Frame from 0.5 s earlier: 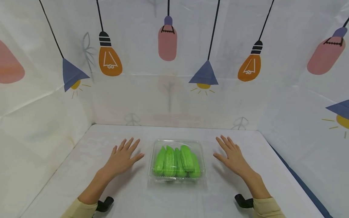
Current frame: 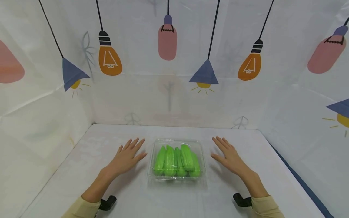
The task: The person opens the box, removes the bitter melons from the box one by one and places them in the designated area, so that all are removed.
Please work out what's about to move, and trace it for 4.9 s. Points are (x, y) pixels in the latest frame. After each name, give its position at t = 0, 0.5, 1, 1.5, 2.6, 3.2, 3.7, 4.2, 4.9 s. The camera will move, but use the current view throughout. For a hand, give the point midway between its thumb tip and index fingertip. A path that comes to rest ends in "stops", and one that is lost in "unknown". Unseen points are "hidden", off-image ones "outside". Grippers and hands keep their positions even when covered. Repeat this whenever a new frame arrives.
right hand: (214, 148) (211, 148) (208, 149) (206, 152) (204, 154) (204, 154) (204, 154) (204, 155) (204, 157)

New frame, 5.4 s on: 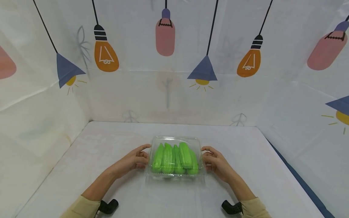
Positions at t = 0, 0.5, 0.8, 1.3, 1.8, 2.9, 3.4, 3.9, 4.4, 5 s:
left hand: (149, 154) (149, 159) stops
right hand: (203, 156) (204, 161) (204, 163) (204, 164) (204, 165) (204, 168) (204, 171) (206, 174) (206, 175) (207, 177)

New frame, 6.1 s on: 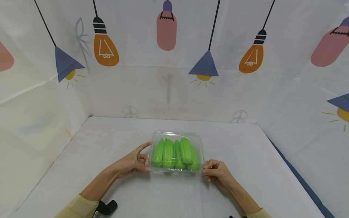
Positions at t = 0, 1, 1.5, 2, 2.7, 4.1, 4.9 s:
left hand: (149, 157) (149, 159) (149, 160) (150, 161) (149, 164) (148, 169) (148, 169)

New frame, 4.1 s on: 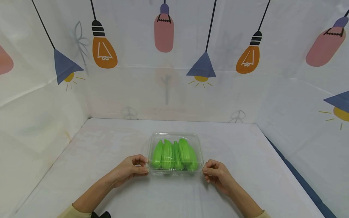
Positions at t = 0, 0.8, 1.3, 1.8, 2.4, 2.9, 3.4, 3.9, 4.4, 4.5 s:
left hand: (147, 170) (147, 170) (148, 169) (147, 167) (147, 162) (146, 155) (148, 152) stops
right hand: (206, 172) (206, 171) (207, 168) (206, 163) (206, 162) (206, 161) (207, 157) (208, 155) (208, 150) (207, 149)

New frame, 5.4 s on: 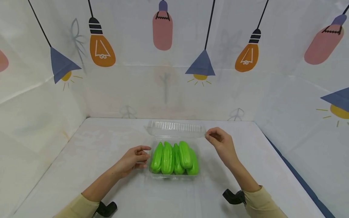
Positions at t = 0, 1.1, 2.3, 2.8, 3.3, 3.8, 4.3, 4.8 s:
right hand: (207, 136) (205, 128) (200, 129) (199, 130) (199, 132) (198, 133) (198, 135) (199, 137)

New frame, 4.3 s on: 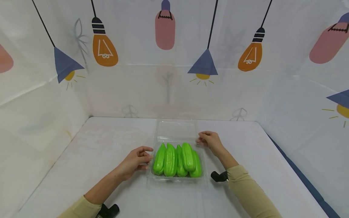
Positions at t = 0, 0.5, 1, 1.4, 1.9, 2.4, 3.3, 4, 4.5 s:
right hand: (201, 135) (201, 137) (207, 132) (204, 130) (195, 136) (189, 145) (185, 152) stops

